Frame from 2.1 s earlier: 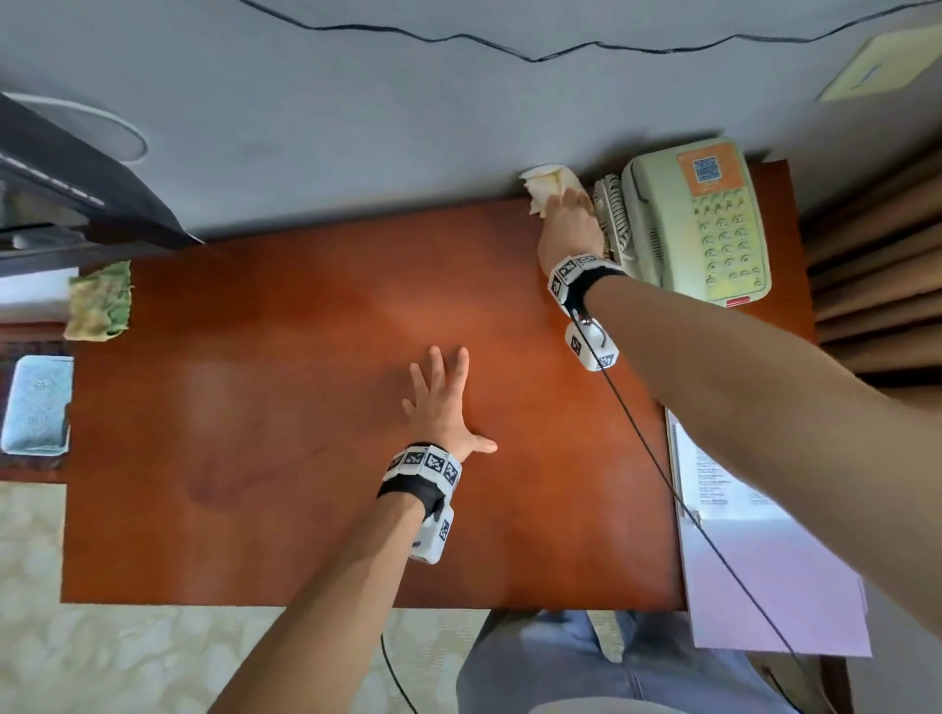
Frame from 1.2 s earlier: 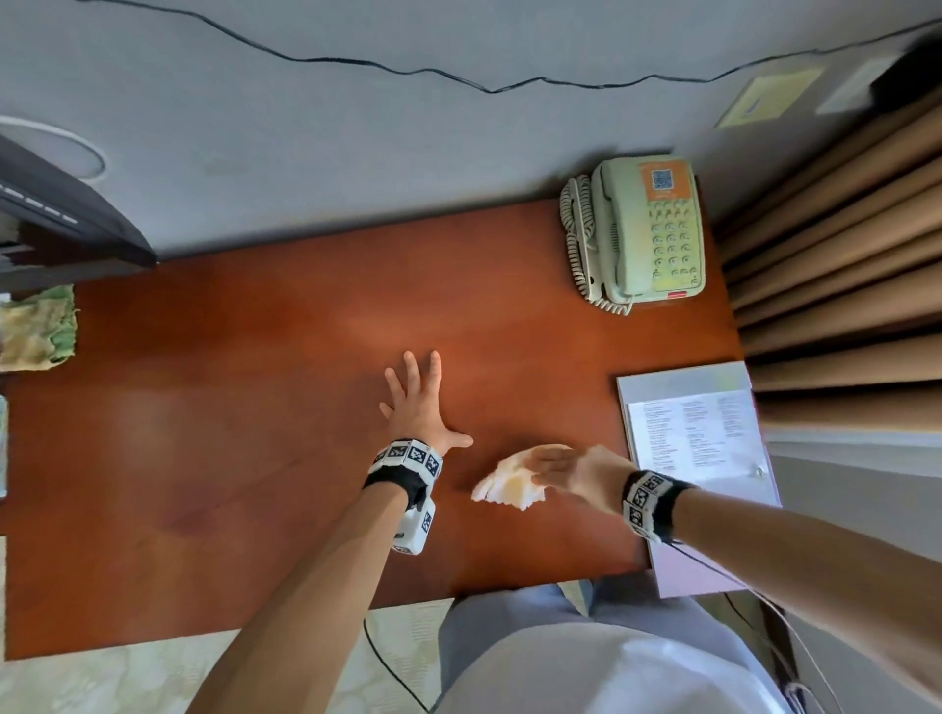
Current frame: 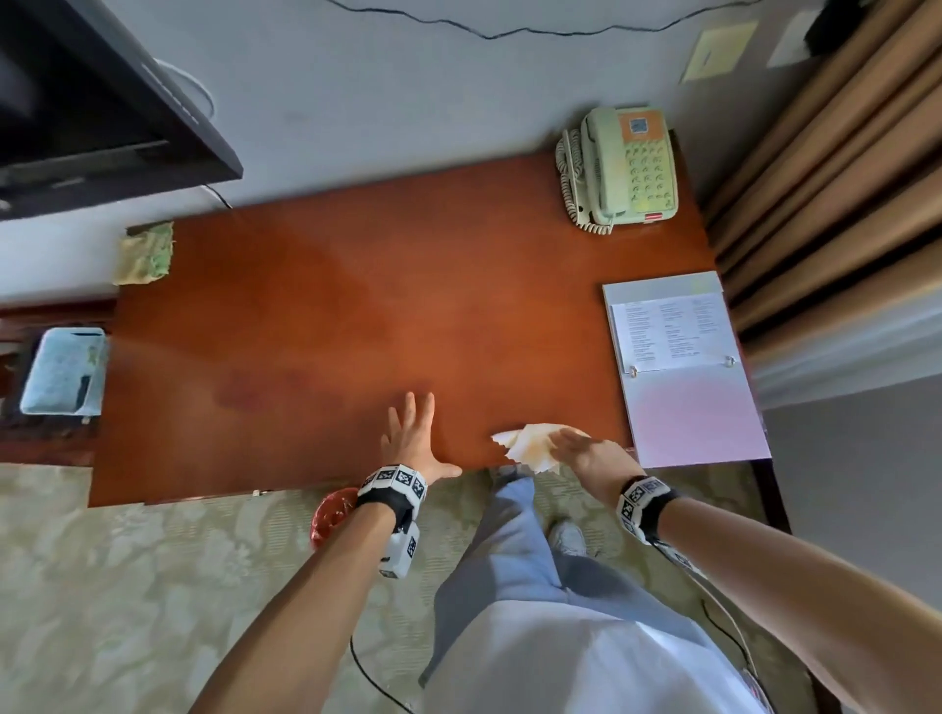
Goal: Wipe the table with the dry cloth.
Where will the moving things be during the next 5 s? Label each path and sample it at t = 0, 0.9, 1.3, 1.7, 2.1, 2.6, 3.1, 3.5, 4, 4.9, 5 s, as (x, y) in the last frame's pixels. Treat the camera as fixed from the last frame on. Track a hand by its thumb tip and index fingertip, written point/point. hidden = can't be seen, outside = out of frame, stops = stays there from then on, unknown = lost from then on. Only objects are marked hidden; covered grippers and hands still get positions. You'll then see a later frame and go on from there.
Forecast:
stained white cloth: (536, 445) (462, 164) (404, 315) (383, 391) (358, 180) (306, 387) (294, 200) (250, 344) (268, 468) (100, 474) (95, 426)
left hand: (459, 475)/(427, 396) (395, 398)/(380, 315) (390, 400)/(371, 316) (334, 395)/(311, 317) (286, 360)/(257, 288) (265, 373)/(244, 301) (229, 400)/(184, 335) (227, 406)/(180, 345) (233, 458)/(187, 417) (37, 443)/(69, 464) (38, 443)/(57, 464)
right hand: (593, 464)/(548, 445) (491, 188)/(476, 181) (432, 332)/(416, 317) (424, 400)/(400, 388) (376, 193)/(380, 196) (332, 396)/(319, 393) (314, 212)/(314, 213) (271, 349)/(259, 335) (288, 482)/(277, 469) (126, 475)/(108, 462) (121, 425)/(104, 413)

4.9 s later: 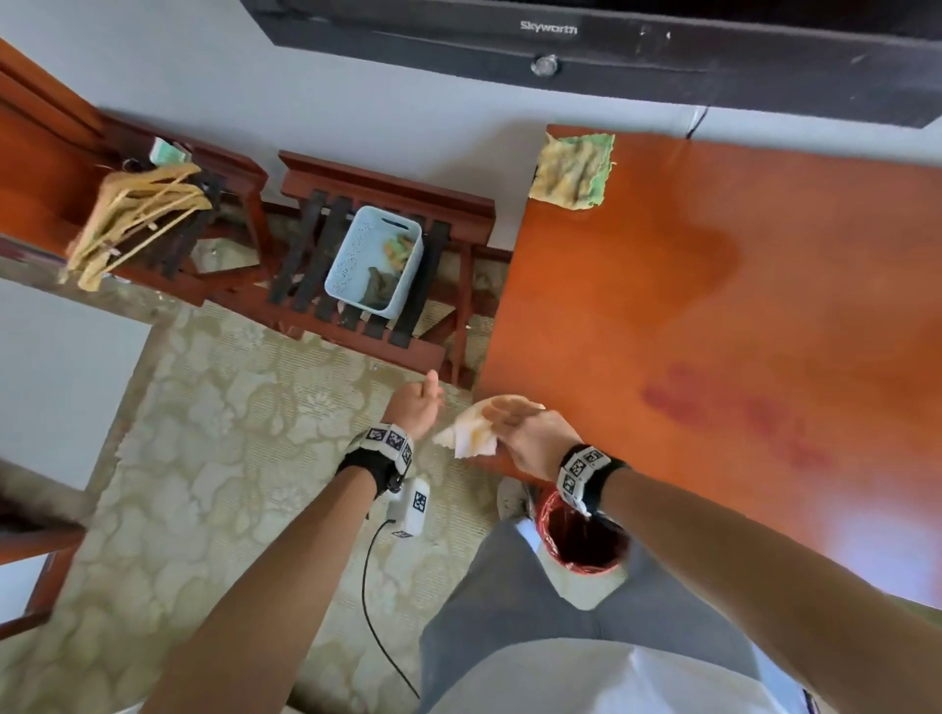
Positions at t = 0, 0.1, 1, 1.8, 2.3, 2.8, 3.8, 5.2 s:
stained white cloth: (478, 425) (483, 366) (503, 305) (580, 255) (537, 482) (663, 340) (784, 257) (666, 299)
left hand: (432, 369)/(445, 399) (432, 368)/(440, 397) (459, 386)/(458, 375) (498, 369)/(504, 332) (493, 380)/(506, 333) (579, 351)/(568, 308) (740, 216)/(741, 198) (592, 280)/(603, 280)
right hand: (511, 440)/(486, 413) (516, 378)/(491, 353) (531, 311)/(519, 291) (612, 270)/(600, 256) (575, 515)/(562, 504) (674, 339)/(681, 347) (805, 244)/(804, 235) (726, 276)/(732, 270)

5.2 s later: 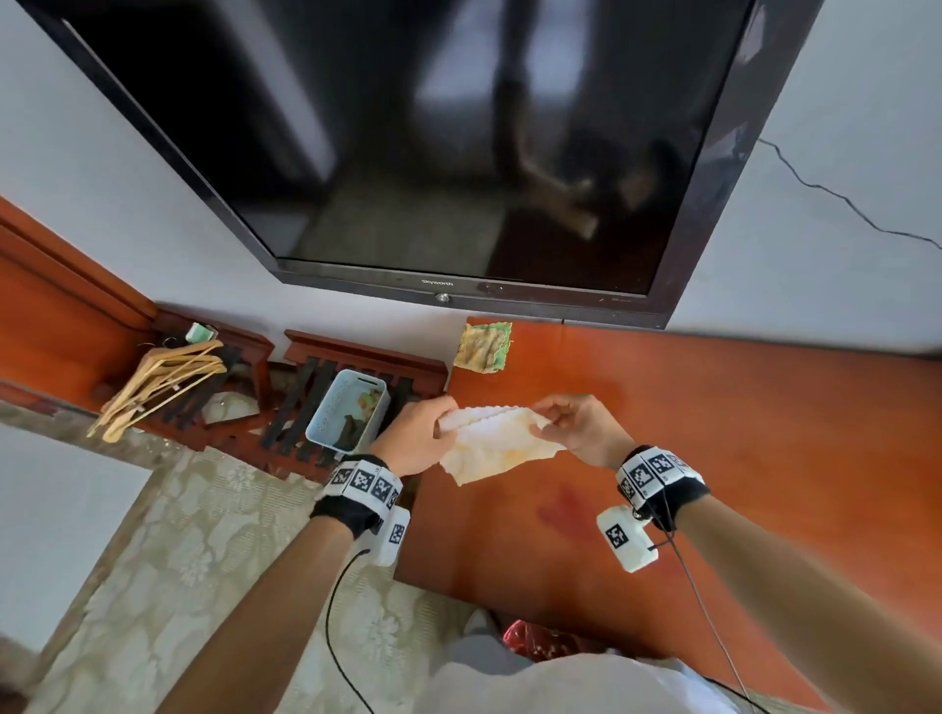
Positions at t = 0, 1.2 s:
stained white cloth: (495, 442) (483, 351)
left hand: (449, 432)/(452, 432) (464, 369)/(463, 351)
right hand: (531, 426)/(534, 423) (499, 363)/(508, 333)

